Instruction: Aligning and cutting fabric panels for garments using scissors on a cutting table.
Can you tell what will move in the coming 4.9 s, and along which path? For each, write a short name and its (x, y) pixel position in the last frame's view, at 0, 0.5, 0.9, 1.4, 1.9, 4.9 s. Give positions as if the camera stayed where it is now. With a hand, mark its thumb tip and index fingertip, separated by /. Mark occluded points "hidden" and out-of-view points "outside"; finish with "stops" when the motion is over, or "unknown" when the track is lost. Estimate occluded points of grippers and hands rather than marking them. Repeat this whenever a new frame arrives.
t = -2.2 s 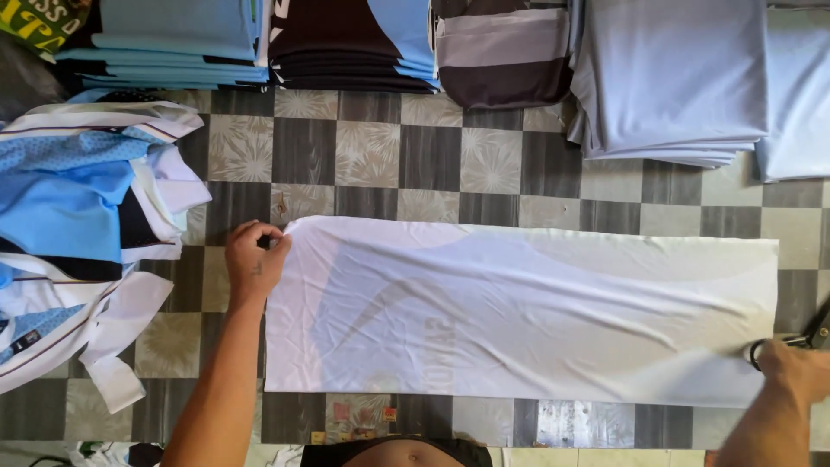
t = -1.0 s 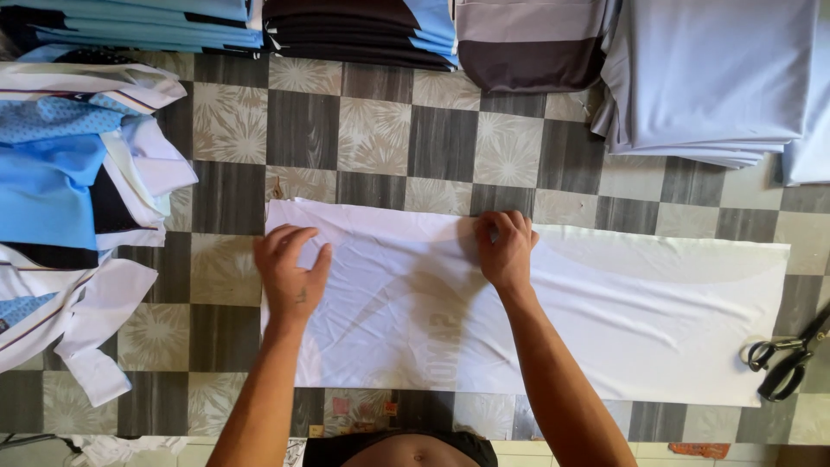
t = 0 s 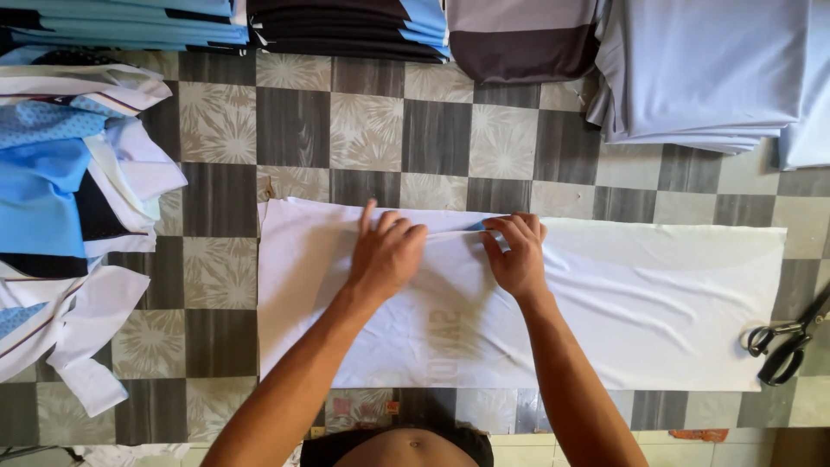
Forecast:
white printed fabric panel: (519, 302) (522, 300) (519, 299) (503, 300) (505, 304) (430, 328)
black tailor's scissors: (791, 337) (791, 337) (791, 337) hidden hidden outside
left hand: (419, 239)/(418, 239) (329, 242)/(324, 239) (294, 235)/(291, 221) (261, 219)/(258, 215) (256, 218)/(253, 216) (291, 382)/(278, 336)
right hand: (483, 235)/(484, 226) (507, 221)/(510, 218) (504, 221)/(515, 213) (501, 224)/(515, 214) (505, 224)/(513, 216) outside

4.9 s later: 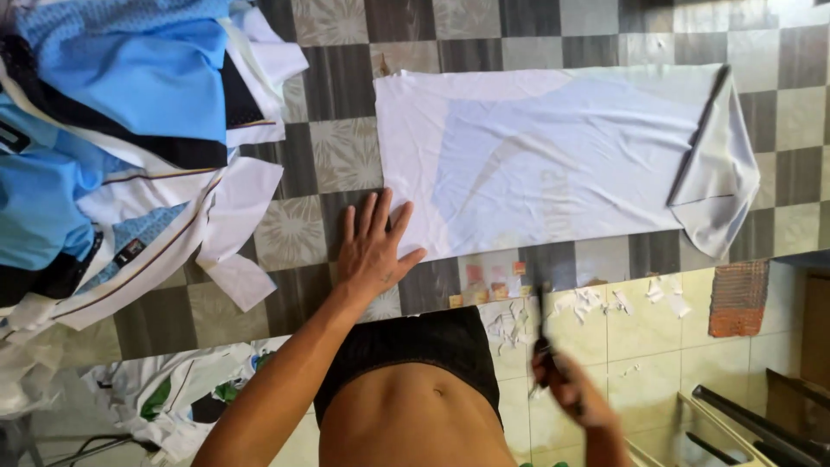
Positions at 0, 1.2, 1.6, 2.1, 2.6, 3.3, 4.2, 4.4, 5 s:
white printed fabric panel: (560, 158) (538, 168) (540, 167) (544, 167) (547, 165) (552, 165) (563, 174) (559, 174) (556, 167)
black tailor's scissors: (545, 348) (452, 313) (459, 313) (459, 299) (464, 280) (465, 276) (429, 257) (427, 245) (425, 214)
left hand: (422, 252)/(407, 205) (419, 264)/(402, 213) (418, 266)/(400, 212) (417, 266)/(400, 212) (419, 267)/(400, 211) (409, 239)/(391, 198) (407, 239)/(399, 185) stops
right hand: (571, 391)/(542, 361) (452, 339)/(456, 342) (456, 340)/(466, 345) (450, 324)/(465, 332) (460, 307)/(476, 314) (456, 303)/(469, 319) (395, 290)/(409, 311) (394, 278)/(405, 300) (394, 247)/(403, 273)

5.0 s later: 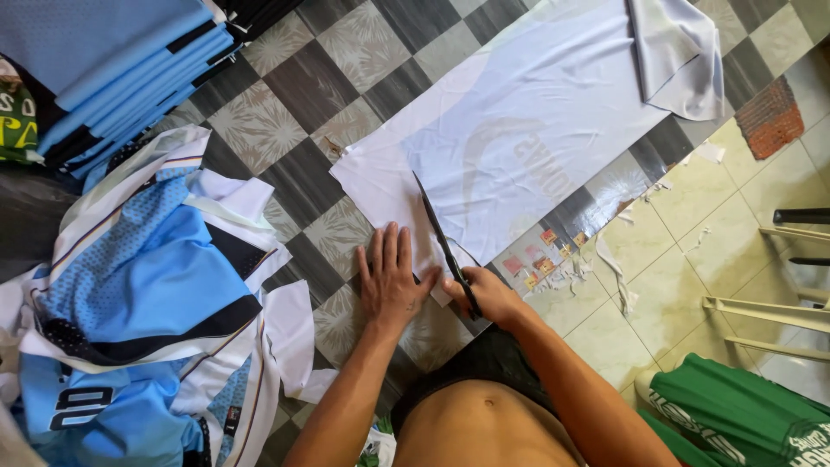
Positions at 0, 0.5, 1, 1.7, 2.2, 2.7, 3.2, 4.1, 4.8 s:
white printed fabric panel: (532, 132) (524, 136) (526, 127) (553, 110) (569, 100) (562, 85) (612, 79) (584, 67) (573, 85)
black tailor's scissors: (447, 252) (439, 227) (430, 203) (422, 178) (582, 104) (685, 4) outside (748, 27) outside
wide white fabric offcut: hidden hidden hidden (391, 233) (373, 265) stops
left hand: (439, 269)/(405, 228) (441, 266)/(405, 229) (440, 267)/(405, 229) (430, 292)/(395, 257) (512, 220)/(488, 183) (508, 176)/(471, 155) (484, 185)/(451, 154) (467, 126)/(420, 121) (450, 191)/(412, 208)
right hand: (435, 284)/(456, 299) (428, 252)/(447, 266) (418, 226)/(439, 243) (412, 195)/(433, 210) (568, 155)/(583, 150) (695, 55)/(692, 51) outside (741, 64)/(758, 62) (659, 6)/outside

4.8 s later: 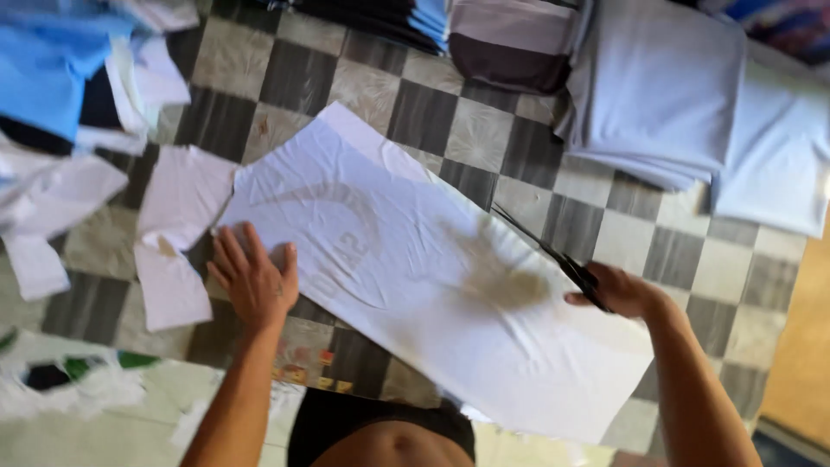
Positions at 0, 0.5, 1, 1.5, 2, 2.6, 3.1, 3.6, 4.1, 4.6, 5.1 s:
white printed fabric panel: (434, 279) (404, 237) (406, 234) (402, 243) (402, 251) (400, 253) (401, 249) (395, 257) (390, 254) (388, 252) (383, 254)
black tailor's scissors: (560, 259) (536, 190) (515, 189) (508, 195) (497, 206) (469, 208) (450, 208) (418, 199) (407, 190) (393, 179) (371, 162)
right hand: (564, 304)/(588, 297) (558, 214)/(555, 203) (538, 217)/(527, 196) (530, 224)/(537, 208) (514, 237)/(532, 223) (477, 242)/(501, 233) (451, 242)/(482, 238) (403, 232)/(440, 236) (407, 222)/(436, 226) (391, 207)/(420, 211) (369, 192)/(401, 197)

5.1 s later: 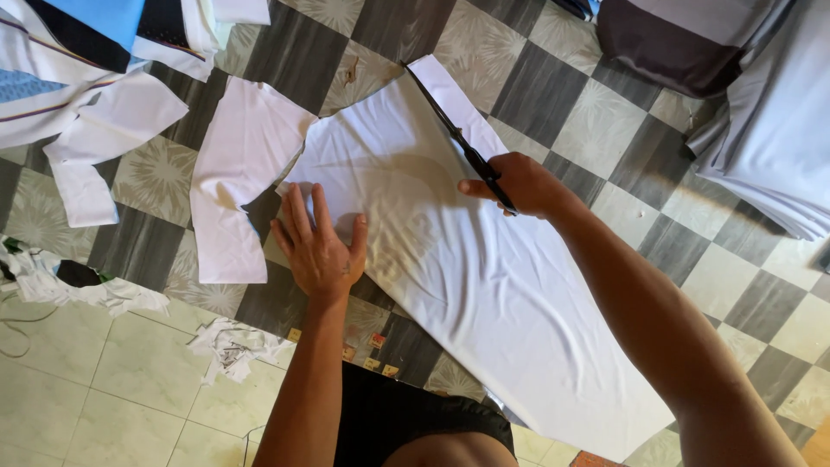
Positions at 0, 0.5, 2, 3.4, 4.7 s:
white printed fabric panel: (467, 266) (469, 263) (560, 351) (510, 300) (499, 332)
black tailor's scissors: (467, 149) (459, 126) outside (732, 406) (737, 394)
left hand: (361, 217)/(317, 187) (364, 218)/(317, 188) (453, 304)/(450, 279) (362, 272)/(354, 261) (347, 312)/(346, 292)
right hand: (458, 185)/(491, 195) (446, 163)/(482, 176) (631, 464)/outside (702, 422)/(700, 429) (487, 186)/(495, 189)

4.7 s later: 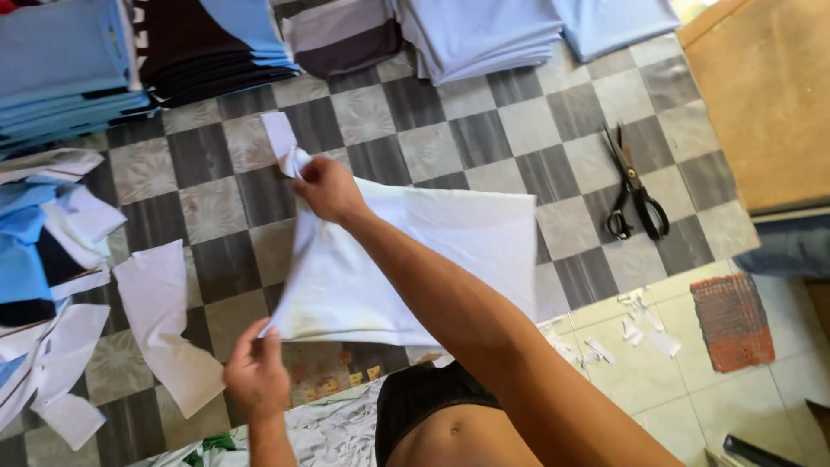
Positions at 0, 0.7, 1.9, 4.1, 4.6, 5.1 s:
white printed fabric panel: (402, 266) (410, 256) (573, 200) outside outside hidden
black tailor's scissors: (630, 189) (630, 189) (630, 189) (578, 183) (526, 151) (526, 151)
left hand: (278, 331)/(271, 321) (354, 296)/(334, 278) (545, 202)/(544, 191) unknown
right hand: (299, 185)/(308, 184) (468, 312)/(479, 328) (670, 147)/(665, 140) (572, 213)/(589, 185) (504, 195)/(521, 174) (410, 275)/(429, 257)

